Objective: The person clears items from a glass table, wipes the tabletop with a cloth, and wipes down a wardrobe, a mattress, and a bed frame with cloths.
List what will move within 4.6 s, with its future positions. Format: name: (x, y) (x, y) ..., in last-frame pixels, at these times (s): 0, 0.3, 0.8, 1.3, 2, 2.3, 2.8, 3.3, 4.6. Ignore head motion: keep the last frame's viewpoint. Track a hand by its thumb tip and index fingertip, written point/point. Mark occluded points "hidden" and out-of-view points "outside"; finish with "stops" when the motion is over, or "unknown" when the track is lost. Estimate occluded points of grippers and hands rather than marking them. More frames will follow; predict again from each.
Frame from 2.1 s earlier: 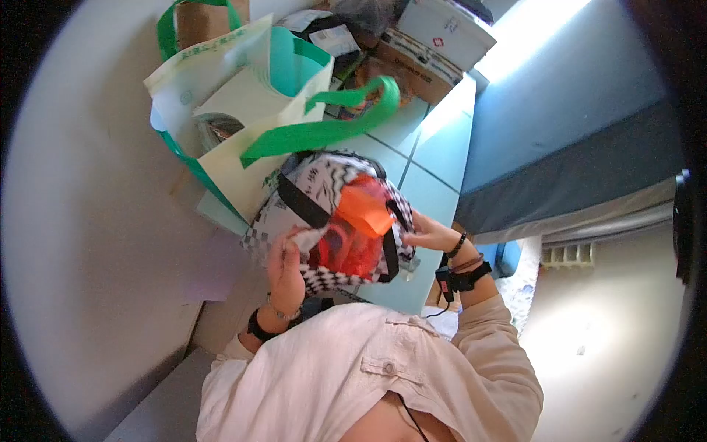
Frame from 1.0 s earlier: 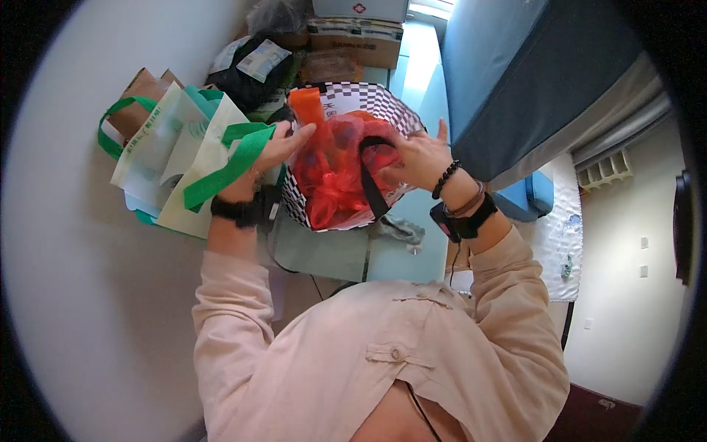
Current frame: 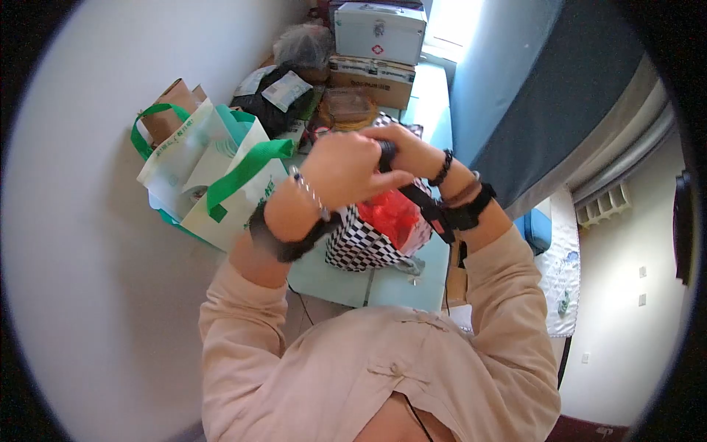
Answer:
black-and-white checkered tote bag: (373, 215) (385, 183) (369, 183) (388, 186) (399, 119) (341, 24) (270, 32) (277, 26) (236, 51)
cream tote bag with green handles: (215, 177) (215, 177) (215, 177) (215, 177) (215, 177) (215, 177) (215, 177) (215, 177) (201, 187)
left hand: (407, 182)/(356, 170) (408, 232)/(381, 150) (383, 236)/(358, 222) (385, 223)/(365, 224) (425, 84)/(408, 75) outside (245, 26)/(236, 31) (243, 17)/(242, 13) (179, 240)/(185, 235)
right hand: (374, 171)/(351, 141) (408, 121)/(399, 105) (417, 166)/(415, 127) (411, 230)/(392, 231) (421, 149)/(397, 147) (360, 51)/(350, 48) (279, 46)/(293, 47) (279, 52)/(297, 31) (270, 186)/(269, 179)

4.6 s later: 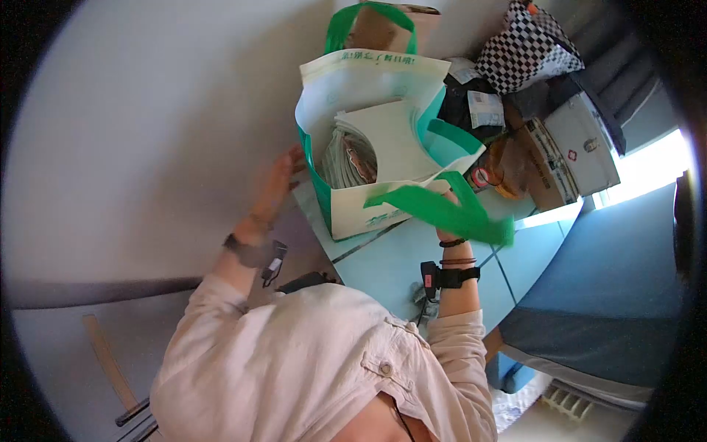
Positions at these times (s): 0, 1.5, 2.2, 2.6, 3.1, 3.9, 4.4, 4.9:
cream tote bag with green handles: (381, 149) (286, 140) (285, 134) (283, 130) (286, 132) (373, 100) (395, 105) (398, 115)
Ulanzi cardboard box with contents: (398, 24) (398, 24) (402, 94) (396, 97) (434, 134) (453, 237) (449, 235) (409, 238)
left hand: (291, 158)/(296, 150) (264, 217)/(264, 212) (282, 215)/(276, 204) (282, 209)/(277, 197) (279, 210)/(272, 198) (352, 171)/(326, 142) (384, 176)/(343, 145) (375, 293)/(366, 244)
right hand: (425, 197)/(426, 186) (369, 156)/(367, 146) (390, 100)/(395, 120) (419, 110)/(419, 123) (451, 160)/(446, 169) (479, 281)/(473, 278) (483, 277)/(474, 268) (413, 296)/(409, 281)

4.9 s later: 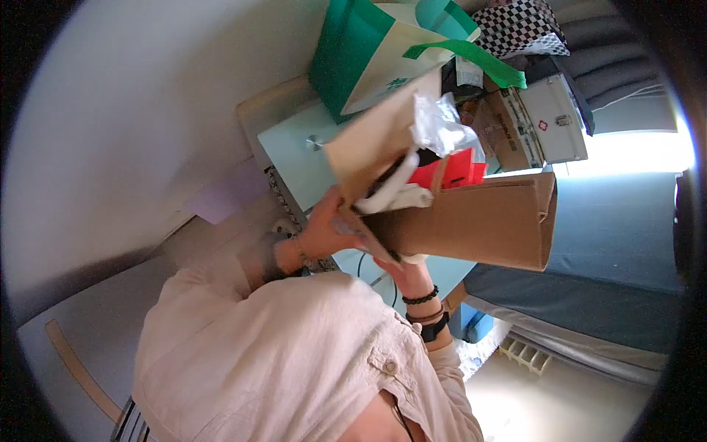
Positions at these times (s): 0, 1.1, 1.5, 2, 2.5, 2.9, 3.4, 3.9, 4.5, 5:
Ulanzi cardboard box with contents: (403, 182) (274, 88) stops
gray-green cloth: (422, 224) (422, 224) (422, 224) (422, 224) (332, 186) (453, 275) (507, 258) (524, 197) (469, 249) (385, 177)
left hand: (367, 240)/(355, 188) (220, 121)/(223, 106) (243, 128)/(215, 115) (393, 266)/(411, 242) (329, 190)/(327, 173) (409, 259)/(417, 251) (438, 252)/(450, 256) (498, 201)/(506, 195) (405, 262)/(417, 260) (361, 188)/(363, 166)
right hand: (400, 243)/(391, 228) (280, 130)/(300, 112) (514, 230)/(500, 214) (428, 341)/(430, 332) (426, 352)/(431, 345) (418, 314)/(433, 305) (421, 306)/(433, 297) stops

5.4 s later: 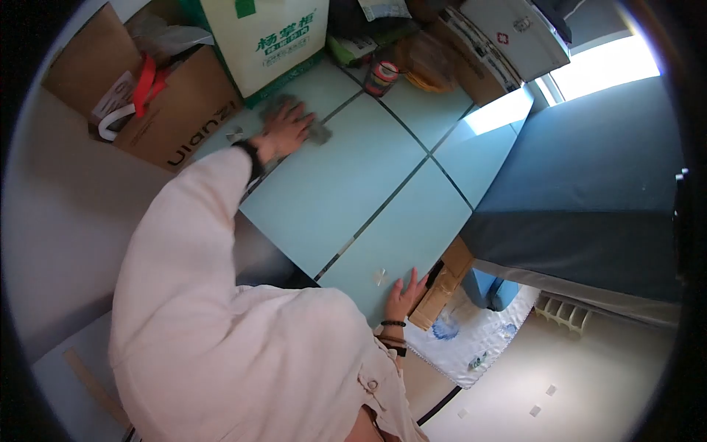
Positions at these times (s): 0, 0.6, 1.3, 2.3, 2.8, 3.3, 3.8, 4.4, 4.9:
gray-green cloth: (293, 118) (279, 122) (324, 249) (284, 106) (364, 193) (386, 280) (429, 234) (435, 235) (395, 267)
left hand: (307, 129)/(313, 112) (294, 134)/(288, 111) (313, 267)/(328, 240) (244, 165)/(246, 144) (243, 164)/(247, 140) (243, 164)/(246, 141) (247, 160)/(248, 138) (248, 161)/(246, 140) (243, 157)/(244, 139)
right hand: (401, 280)/(415, 268) (401, 280)/(417, 269) (334, 274)/(336, 262) (271, 123)/(278, 103) (341, 199)/(360, 188) (364, 277)/(385, 275) (413, 239)/(434, 231) (422, 248)/(439, 238) (374, 273)/(394, 263)

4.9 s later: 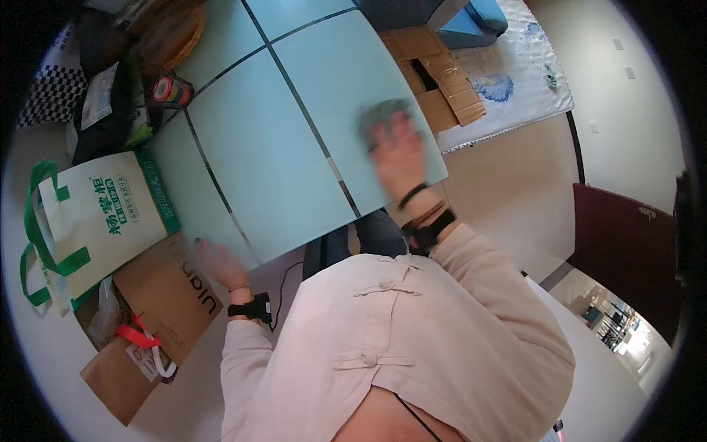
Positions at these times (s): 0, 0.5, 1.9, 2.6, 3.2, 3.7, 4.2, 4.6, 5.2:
gray-green cloth: (384, 122) (380, 152) outside outside (351, 33) (339, 178) (435, 141) (412, 87) (377, 34)
left hand: (219, 246)/(204, 241) (202, 256)/(197, 242) (211, 244)/(198, 238) (214, 242)/(198, 237) (209, 246)/(201, 238) (213, 247)/(201, 239) stops
right hand: (378, 150)/(374, 125) (378, 176)/(379, 155) (282, 10)/outside outside (349, 53)/(355, 34) (340, 202)/(341, 183) (436, 160)/(449, 145) (408, 99)/(413, 104) (376, 45)/(384, 48)

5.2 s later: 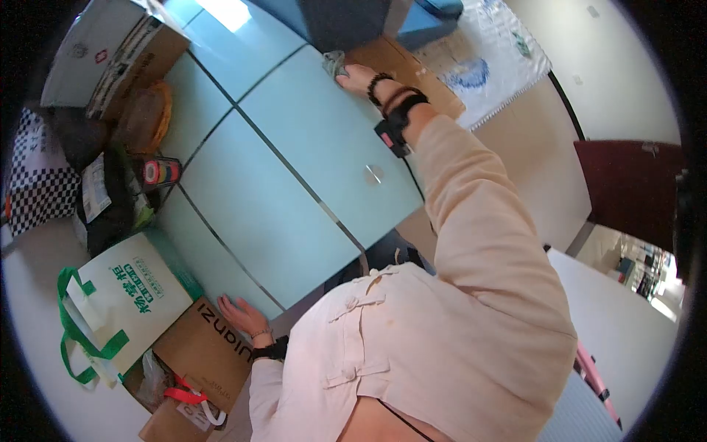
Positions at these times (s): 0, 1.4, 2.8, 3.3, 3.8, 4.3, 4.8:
gray-green cloth: (334, 64) (315, 275) (495, 240) (517, 296) (548, 431) outside (537, 412)
left hand: (237, 299)/(224, 295) (238, 294)/(226, 289) (381, 274)/(374, 258) (506, 293)/(513, 286) (512, 275)/(517, 271) (516, 273)/(518, 268) (509, 294)/(511, 291)
right hand: (335, 77)/(345, 76) (310, 287)/(314, 277) (502, 246)/(490, 246) (538, 293)/(526, 290) (540, 436)/(544, 434) outside (541, 399)/(541, 402)

